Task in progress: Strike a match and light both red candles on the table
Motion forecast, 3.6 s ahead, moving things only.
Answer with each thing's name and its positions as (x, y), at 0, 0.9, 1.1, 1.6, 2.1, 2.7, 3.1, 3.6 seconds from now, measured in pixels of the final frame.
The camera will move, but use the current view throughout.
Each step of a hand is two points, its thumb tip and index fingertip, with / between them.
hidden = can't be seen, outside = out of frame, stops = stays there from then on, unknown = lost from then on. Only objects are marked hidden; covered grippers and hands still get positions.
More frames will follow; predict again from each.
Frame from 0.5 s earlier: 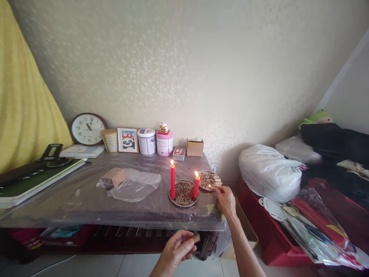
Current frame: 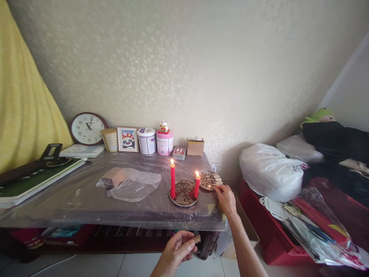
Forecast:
small brown matchbox: (196, 239) (192, 238) (188, 239) (184, 242) stops
left hand: (193, 239)/(194, 240) (189, 239)/(190, 237) (190, 243)/(189, 237) (187, 248)/(187, 238) (184, 248)/(185, 236) stops
right hand: (217, 188)/(215, 189) (206, 205)/(205, 214) (192, 229)/(190, 234) (188, 243)/(186, 242) (185, 251)/(186, 244) (184, 250)/(183, 242) stops

